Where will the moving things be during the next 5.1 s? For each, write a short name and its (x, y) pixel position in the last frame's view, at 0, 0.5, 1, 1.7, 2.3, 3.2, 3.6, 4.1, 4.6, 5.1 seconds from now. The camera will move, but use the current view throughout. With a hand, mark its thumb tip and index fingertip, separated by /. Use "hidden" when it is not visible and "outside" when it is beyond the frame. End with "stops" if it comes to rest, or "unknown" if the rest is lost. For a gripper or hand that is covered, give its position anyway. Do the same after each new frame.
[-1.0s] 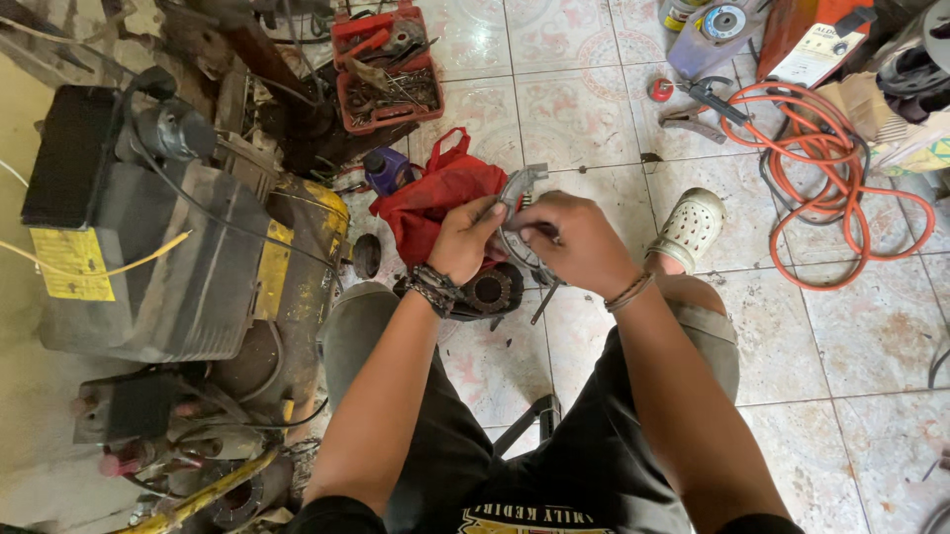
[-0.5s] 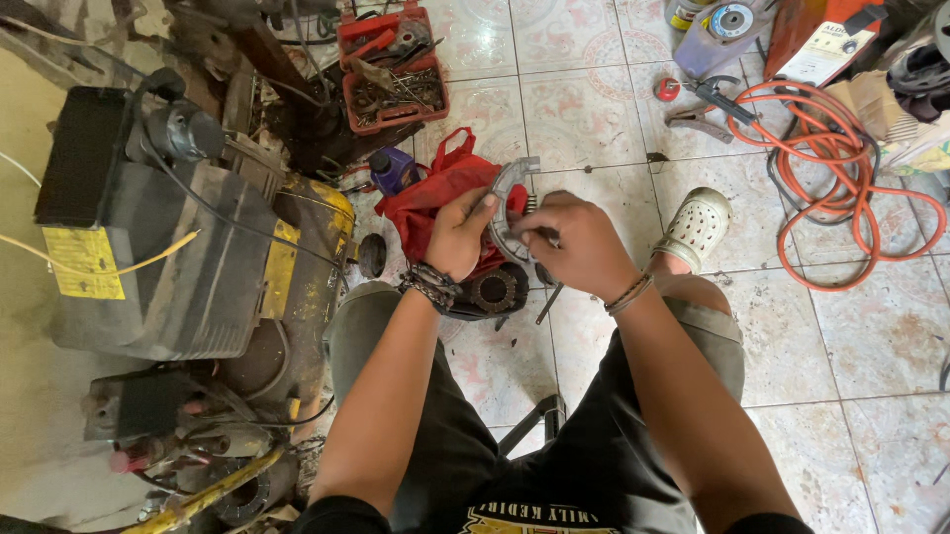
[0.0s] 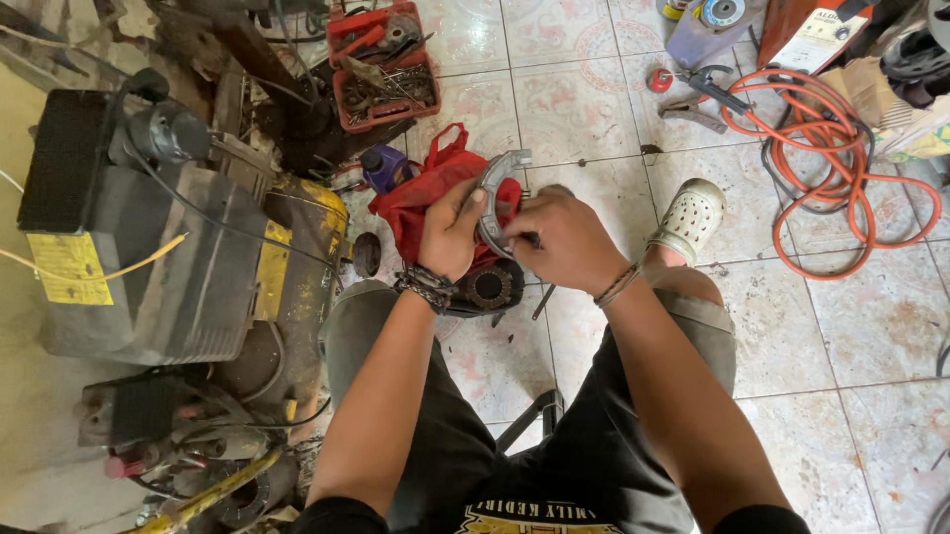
curved gray metal brake shoe with spring: (490, 212) (490, 213) (491, 218) (487, 216) (493, 217) (502, 219) (508, 223) (496, 210) stops
small dark scraping tool: (528, 239) (528, 229) (525, 243) (526, 219) (536, 220) (527, 236) (527, 235) (535, 228) (528, 226) (531, 221)
left hand: (482, 190)/(496, 177) (477, 190)/(491, 182) (484, 194)/(493, 185) (472, 188)/(483, 186) (480, 192)/(494, 187) (496, 203)/(505, 196) (500, 204)/(509, 198) (485, 194)/(493, 191) stops
right hand: (512, 242)/(505, 242) (505, 223)/(498, 226) (519, 246)/(516, 251) (507, 215)/(499, 214) (512, 221)/(511, 218) (517, 241)/(515, 234) (522, 237)/(517, 228) (525, 236)/(527, 227) (522, 229)/(518, 223) (515, 218)/(509, 214)

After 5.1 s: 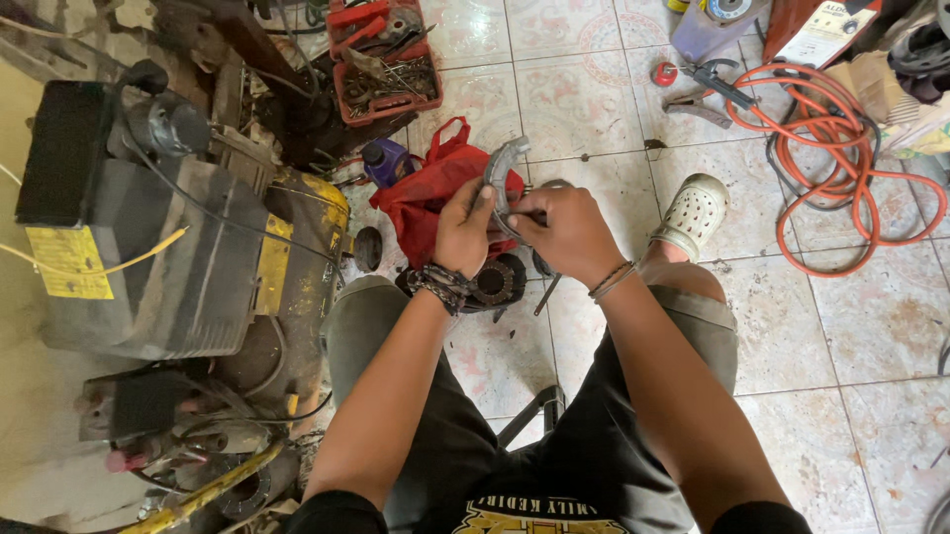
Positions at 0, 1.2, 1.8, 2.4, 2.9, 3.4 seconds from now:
small dark scraping tool: (533, 217) (526, 222) (528, 226) (559, 176) (550, 184) (540, 179)
right hand: (517, 213)/(511, 210) (515, 225)/(512, 220) (513, 225)/(511, 229) (538, 165)/(531, 159) (534, 170)/(526, 173) (535, 169)/(527, 166)

